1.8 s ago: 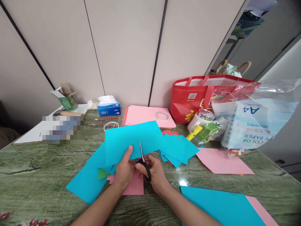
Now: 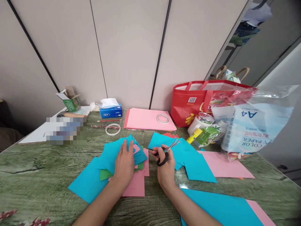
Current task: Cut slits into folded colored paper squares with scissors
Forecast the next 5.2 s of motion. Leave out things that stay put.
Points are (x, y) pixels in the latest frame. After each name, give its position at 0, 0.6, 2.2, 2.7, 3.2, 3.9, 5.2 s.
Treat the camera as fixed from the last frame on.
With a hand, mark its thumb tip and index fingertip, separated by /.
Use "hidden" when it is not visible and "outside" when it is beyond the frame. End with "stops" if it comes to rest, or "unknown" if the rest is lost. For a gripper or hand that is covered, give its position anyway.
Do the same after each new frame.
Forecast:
black-handled scissors: (165, 153) (161, 152) (166, 151) (165, 152) (166, 145) (183, 159) (161, 150)
blue paper rectangle: (198, 163) (198, 163) (198, 163) (198, 163) (198, 163) (197, 162) (147, 139)
blue paper square: (119, 151) (141, 148) (149, 144) (153, 144) (145, 143) (133, 141) (140, 142)
left hand: (130, 155)/(132, 142) (131, 152)/(130, 142) (134, 143)/(141, 144) (141, 148)/(140, 138) unknown
right hand: (161, 148)/(163, 147) (153, 150)/(156, 145) (157, 148)/(161, 145) (155, 150)/(160, 147) (156, 150)/(157, 146) (188, 164)/(186, 162) (155, 139)/(159, 142)

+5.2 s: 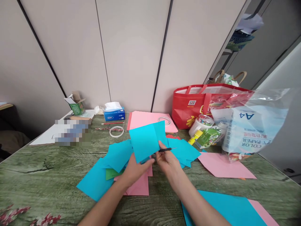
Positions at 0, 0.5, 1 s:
black-handled scissors: (163, 150) (154, 160) (146, 170)
blue paper rectangle: (150, 139) (129, 139) hidden
blue paper square: (144, 143) (119, 143) hidden
left hand: (154, 157)/(150, 149) (136, 141)/(138, 145) unknown
right hand: (158, 140)/(162, 143) (147, 159)/(145, 155) (142, 185)/(137, 174)

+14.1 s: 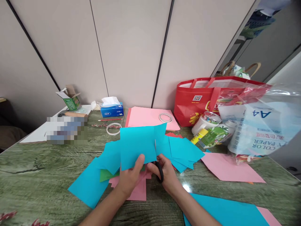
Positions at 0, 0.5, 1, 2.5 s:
black-handled scissors: (158, 164) (161, 157) (169, 154) (178, 150)
blue paper rectangle: (146, 144) (138, 148) (153, 167) (143, 144)
blue paper square: (138, 147) (134, 153) hidden hidden
left hand: (141, 157)/(141, 157) (146, 160)/(142, 150) unknown
right hand: (146, 167)/(152, 165) (156, 158)/(155, 151) (163, 154)/(162, 149) (166, 148)/(172, 145)

